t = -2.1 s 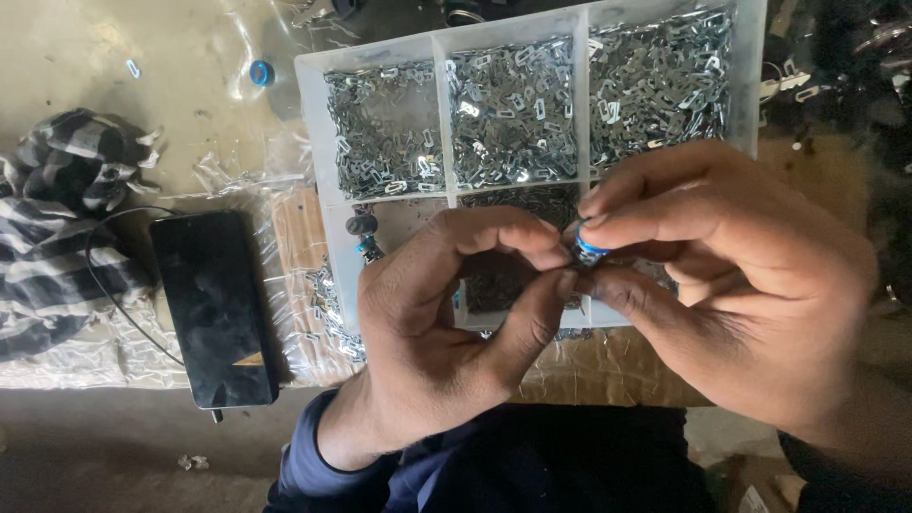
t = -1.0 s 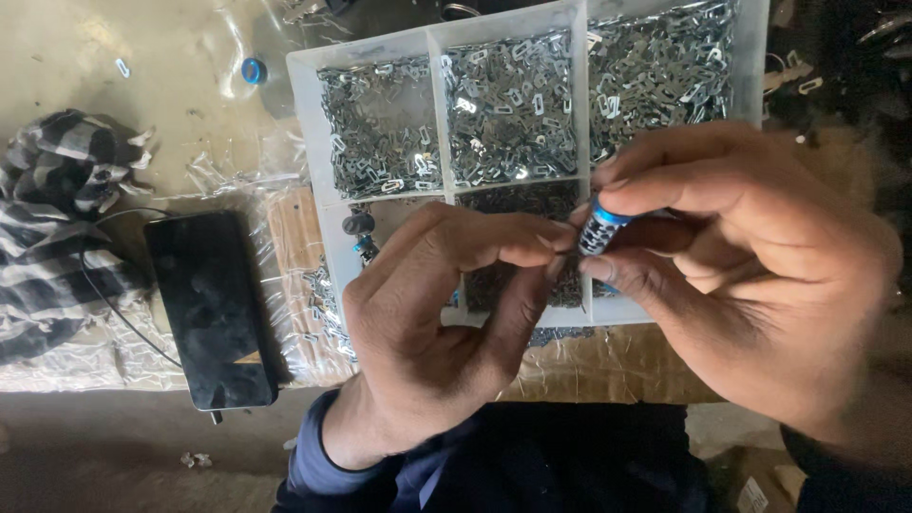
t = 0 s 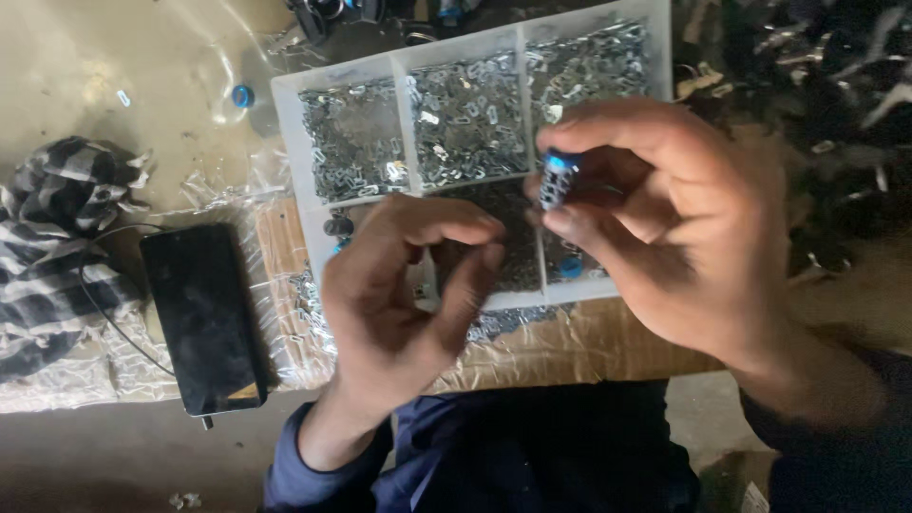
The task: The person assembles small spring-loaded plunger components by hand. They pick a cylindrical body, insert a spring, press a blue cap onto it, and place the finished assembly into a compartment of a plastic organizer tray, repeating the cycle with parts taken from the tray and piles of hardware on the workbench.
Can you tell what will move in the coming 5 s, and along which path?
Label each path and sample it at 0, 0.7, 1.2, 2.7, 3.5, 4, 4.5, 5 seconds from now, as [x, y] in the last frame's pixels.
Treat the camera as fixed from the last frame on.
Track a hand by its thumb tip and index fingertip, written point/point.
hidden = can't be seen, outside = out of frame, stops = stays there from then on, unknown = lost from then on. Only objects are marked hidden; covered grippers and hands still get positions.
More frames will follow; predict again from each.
blue-capped lock cylinder: [556, 181] [600, 469] [699, 425] [599, 444] [616, 456] [569, 431] [507, 457] [540, 439]
black-headed keys on a ring: hidden hidden [508, 417] [734, 304] stops
left hand: [493, 246]/[482, 215] [833, 92]/[838, 81] [501, 448]/[540, 418] [561, 384]/[566, 321] [543, 393]/[566, 361] [536, 440]/[524, 433] [497, 464]/[477, 430] [428, 394]/[390, 349]
right hand: [550, 217]/[559, 134] [606, 486]/[617, 466] [691, 445]/[715, 417] [595, 482]/[609, 428] [600, 481]/[630, 430] [568, 457]/[571, 406] [521, 480]/[507, 436] [539, 465]/[539, 409]

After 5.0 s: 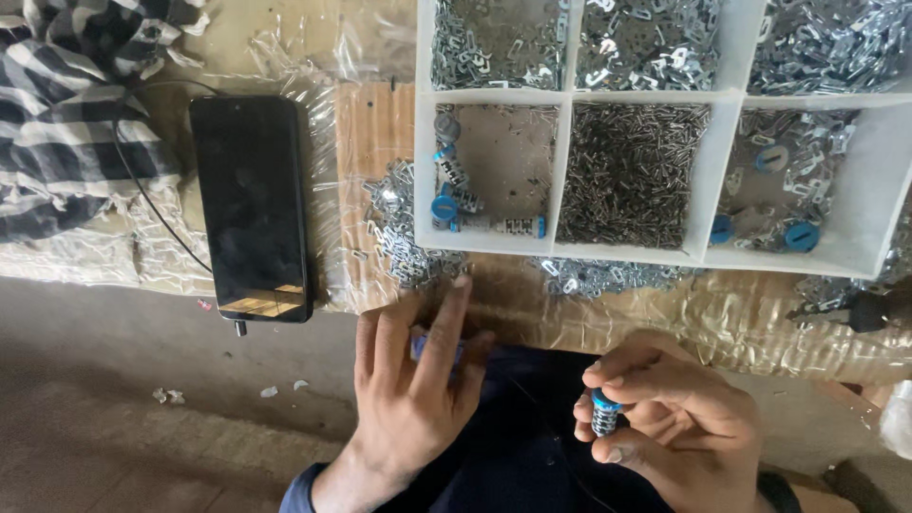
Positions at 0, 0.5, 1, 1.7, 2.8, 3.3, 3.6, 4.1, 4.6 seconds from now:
blue-capped lock cylinder: [604, 413] [610, 417] [668, 431] [605, 453] [594, 391] [568, 408] [625, 426] [690, 413] [657, 415]
left hand: [479, 343]/[456, 287] [447, 350]/[450, 309] [562, 390]/[571, 385] [610, 442]/[611, 383] [585, 395]/[591, 393] [476, 352]/[446, 298] [479, 352]/[482, 348] [564, 345]/[585, 340] [699, 446]/[712, 436]
right hand: [595, 439]/[612, 383] [601, 445]/[616, 387] [654, 457]/[684, 394] [609, 462]/[613, 422] [591, 427]/[605, 379] [578, 446]/[573, 384] [626, 457]/[636, 397] [668, 445]/[708, 387] [651, 443]/[673, 390]

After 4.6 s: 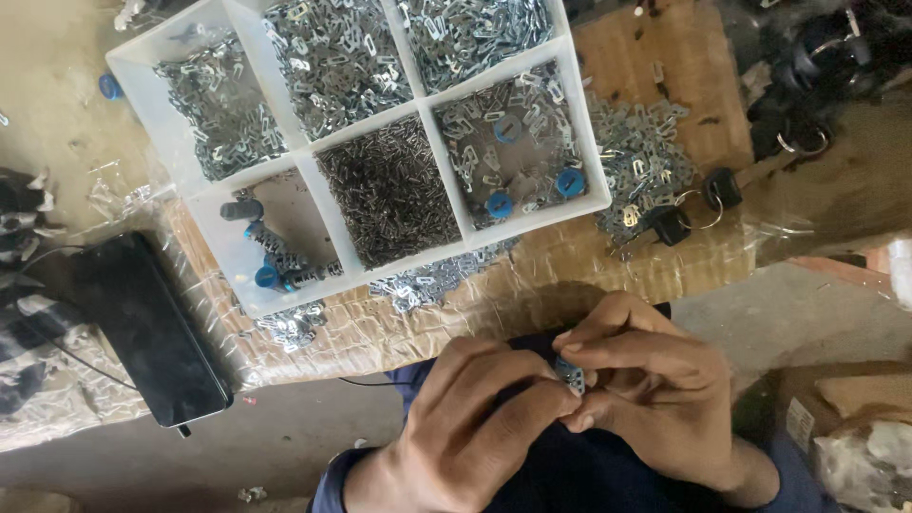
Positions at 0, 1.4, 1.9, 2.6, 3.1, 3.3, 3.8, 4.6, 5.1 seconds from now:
blue-capped lock cylinder: [570, 376] [697, 372] [619, 374] [523, 413] [512, 408] [526, 400] [528, 383] [784, 302] [507, 396]
black-headed keys on a ring: [688, 212] [688, 212] [688, 212] [688, 212] [688, 212] [688, 212] [688, 212] [679, 251] [396, 430]
left hand: [577, 399]/[564, 389] [598, 302]/[570, 253] [528, 358]/[521, 345] [494, 443]/[481, 405] [404, 364]/[353, 326] [396, 379]/[380, 365] [506, 409]/[499, 404] [667, 309]/[656, 278] [465, 431]/[441, 409]
right hand: [578, 404]/[573, 348] [698, 411]/[712, 339] [614, 412]/[627, 339] [532, 438]/[511, 386] [519, 437]/[501, 375] [530, 430]/[516, 366] [536, 416]/[527, 357] [792, 307]/[789, 294] [524, 386]/[510, 345]

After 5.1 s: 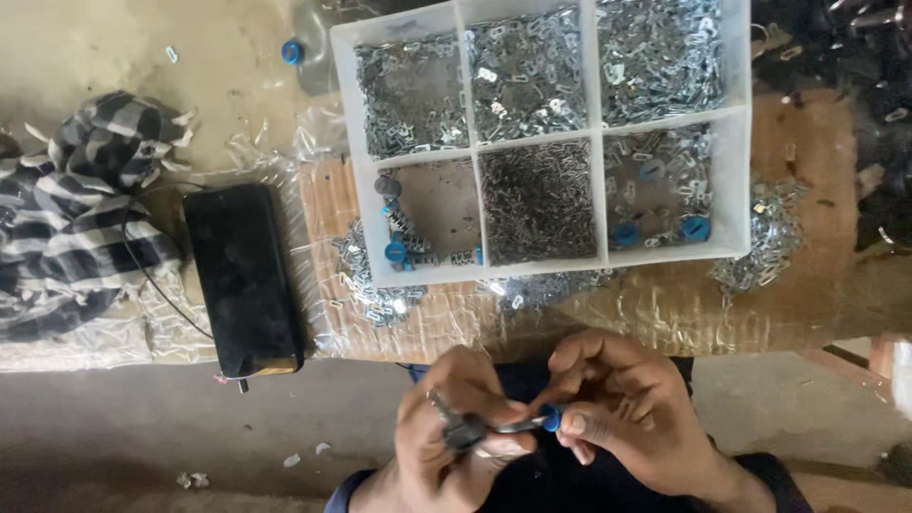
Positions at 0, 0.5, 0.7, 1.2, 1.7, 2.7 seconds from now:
blue-capped lock cylinder: [388, 187] [440, 199] [463, 205] [527, 220] [614, 178] [604, 220]
left hand: [536, 441]/[516, 415] [396, 233]/[412, 201] [393, 219]/[398, 196] [522, 227]/[499, 200] [546, 211]/[552, 192] [569, 235]/[536, 212]
right hand: [576, 413]/[565, 371] [653, 380]/[672, 296] [591, 259]/[591, 225] [591, 240]/[574, 180] [626, 171]/[603, 135] [597, 252]/[614, 205]

